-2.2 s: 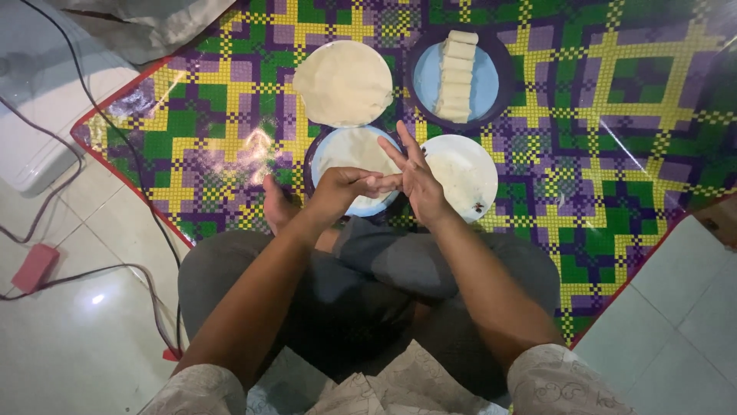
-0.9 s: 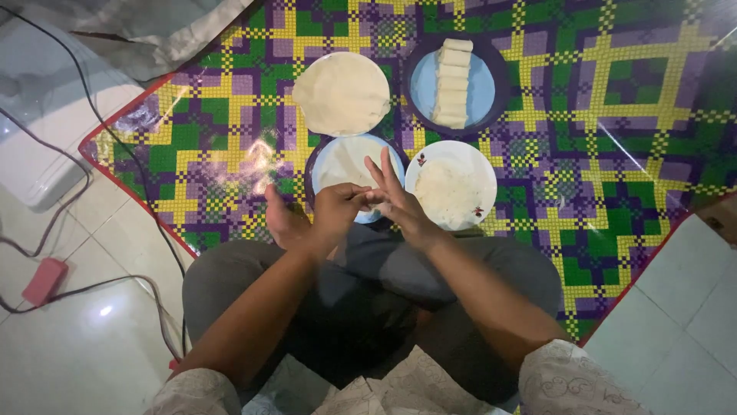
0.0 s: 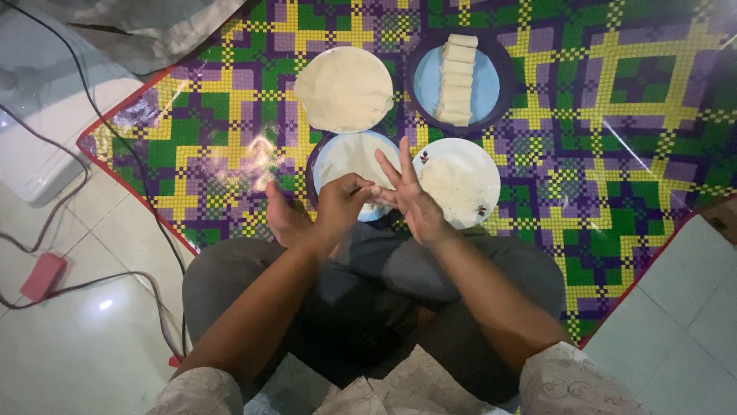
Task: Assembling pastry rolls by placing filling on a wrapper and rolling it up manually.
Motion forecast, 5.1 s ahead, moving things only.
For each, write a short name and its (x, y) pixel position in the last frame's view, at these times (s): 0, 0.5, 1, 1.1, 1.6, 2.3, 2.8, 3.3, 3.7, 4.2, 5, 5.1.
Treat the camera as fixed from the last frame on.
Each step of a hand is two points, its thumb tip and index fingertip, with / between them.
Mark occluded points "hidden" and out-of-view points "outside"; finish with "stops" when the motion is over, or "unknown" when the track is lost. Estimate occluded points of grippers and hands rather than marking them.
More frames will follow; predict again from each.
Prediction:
left hand: (374, 190)/(372, 188) (382, 189)/(373, 189) (381, 189)/(385, 189) (382, 189)/(387, 190) (376, 190)/(370, 190) (374, 187)/(373, 184) (371, 185)/(368, 185) (371, 185)/(364, 191) (374, 183)/(375, 186) (376, 180)/(379, 166) (365, 175)/(368, 171) (363, 176)/(363, 172)
right hand: (411, 188)/(402, 136) (424, 175)/(410, 132) (436, 169)/(422, 134) (440, 165)/(427, 132) (414, 181)/(410, 134) (415, 176)/(396, 136) (420, 170)/(395, 132) (404, 184)/(383, 139) (424, 173)/(406, 132) (447, 156)/(419, 122) (429, 162)/(409, 125) (428, 163)/(409, 126)

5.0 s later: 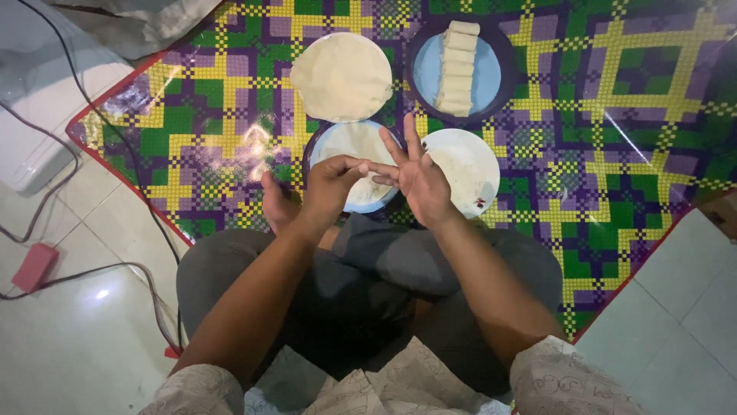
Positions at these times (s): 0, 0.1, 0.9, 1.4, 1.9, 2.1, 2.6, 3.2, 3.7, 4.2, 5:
pale pastry wrapper with filling: (354, 153) (354, 153) (354, 153) (354, 153) (354, 153) (354, 153) (354, 153) (354, 153) (354, 153) (360, 169) (338, 166)
left hand: (363, 166)/(366, 162) (361, 168)/(361, 164) (375, 174)/(378, 170) (356, 158)/(361, 167) (346, 154)/(342, 164) (344, 155)/(344, 154) (356, 168)/(350, 168) (352, 164)/(350, 162) (348, 181)/(347, 171) (350, 184)/(351, 160) (349, 200)/(353, 176)
right hand: (429, 155)/(408, 115) (428, 155)/(408, 116) (439, 154)/(416, 114) (450, 145)/(424, 109) (416, 141)/(410, 119) (398, 149)/(403, 139) (371, 173)/(364, 161) (398, 155)/(406, 140) (391, 184)/(394, 156) (394, 172)/(407, 143) (389, 182)/(397, 159)

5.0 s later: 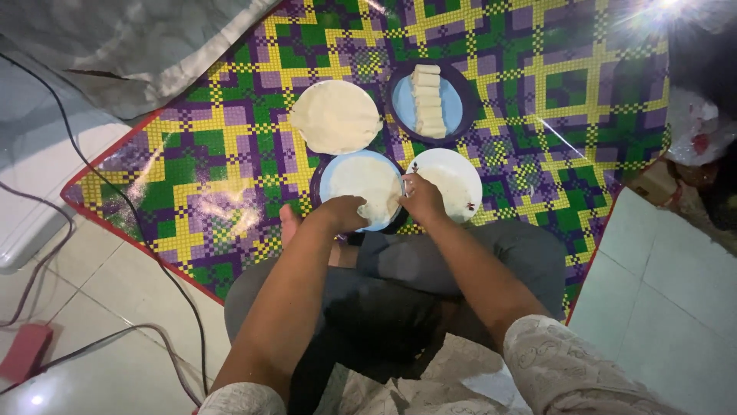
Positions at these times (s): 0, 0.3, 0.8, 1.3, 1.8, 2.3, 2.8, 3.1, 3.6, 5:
left hand: (367, 222)/(364, 201) (368, 231)/(369, 206) (370, 228)/(370, 204) (362, 208)/(361, 190) (375, 214)/(386, 181) (373, 211)/(375, 186) (369, 213)/(370, 186) (363, 215)/(366, 189) (363, 209)/(365, 185) (345, 190)/(338, 169)
right hand: (400, 201)/(402, 180) (399, 197)/(408, 183) (402, 191)/(407, 188) (387, 196)/(391, 194) (387, 194)/(391, 195) (394, 183)/(391, 178) (390, 195)/(376, 167) (383, 190)/(369, 167) (375, 192)/(371, 166) (375, 200)/(371, 174)

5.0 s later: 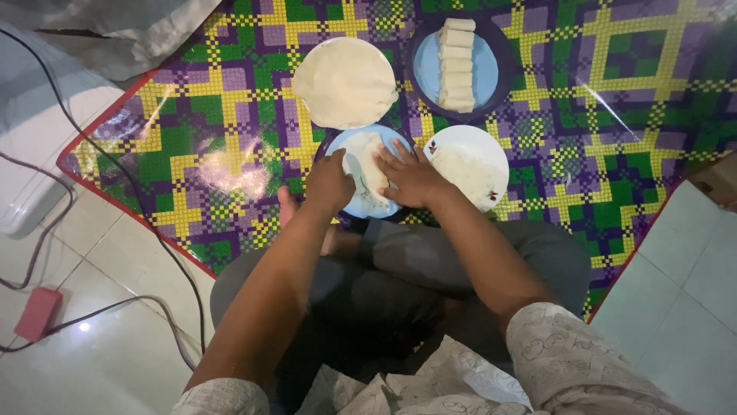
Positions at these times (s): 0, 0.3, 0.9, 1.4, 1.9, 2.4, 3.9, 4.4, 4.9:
left hand: (347, 176)/(342, 152) (343, 171)/(333, 147) (340, 173)/(336, 153) (337, 172)/(345, 156) (347, 172)/(350, 151) (366, 175)/(360, 148) (376, 199)/(375, 169) (355, 187)/(358, 162) (361, 192)/(358, 162)
right hand: (379, 190)/(379, 159) (379, 191)/(377, 157) (378, 191)/(378, 157) (374, 191)/(376, 156) (368, 193)/(366, 159) (372, 195)/(368, 162) (376, 194)/(370, 149) (372, 194)/(372, 151) (370, 181)/(371, 144)

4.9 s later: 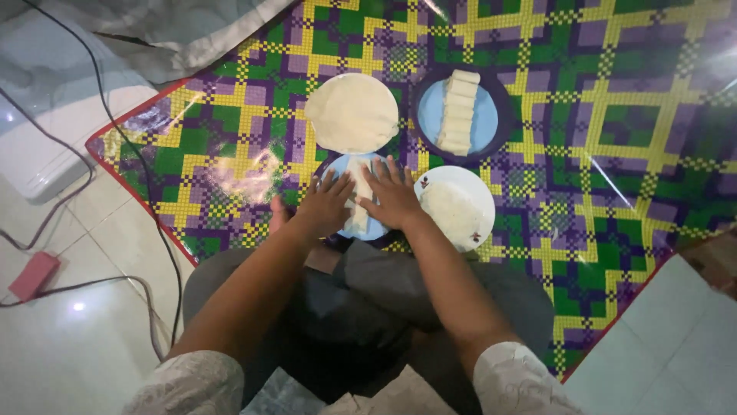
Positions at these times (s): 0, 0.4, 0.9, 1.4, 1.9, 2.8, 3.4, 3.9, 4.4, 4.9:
left hand: (349, 211)/(352, 182) (358, 215)/(351, 181) (357, 219)/(352, 177) (356, 216)/(355, 173) (351, 236)/(348, 224) (361, 237)/(377, 219) (364, 222)/(366, 214) (363, 213)/(366, 207) (362, 215)/(360, 207) (362, 214)/(357, 204)
right hand: (358, 201)/(364, 167) (357, 209)/(363, 168) (363, 199)/(373, 155) (376, 225)/(363, 214) (377, 230)/(369, 216) (385, 234)/(374, 213) (386, 237)/(375, 210) (379, 219)/(378, 210) (377, 216)/(378, 205) (378, 211)/(381, 209)

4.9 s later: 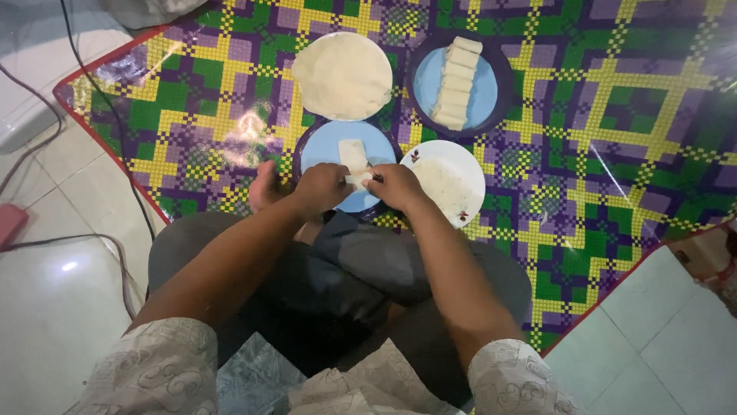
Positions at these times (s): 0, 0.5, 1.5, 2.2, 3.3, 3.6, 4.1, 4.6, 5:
right hand: (367, 184)/(371, 182) (365, 183)/(370, 167) (369, 190)/(363, 177) (367, 188)/(360, 174) (367, 178)/(372, 166) stops

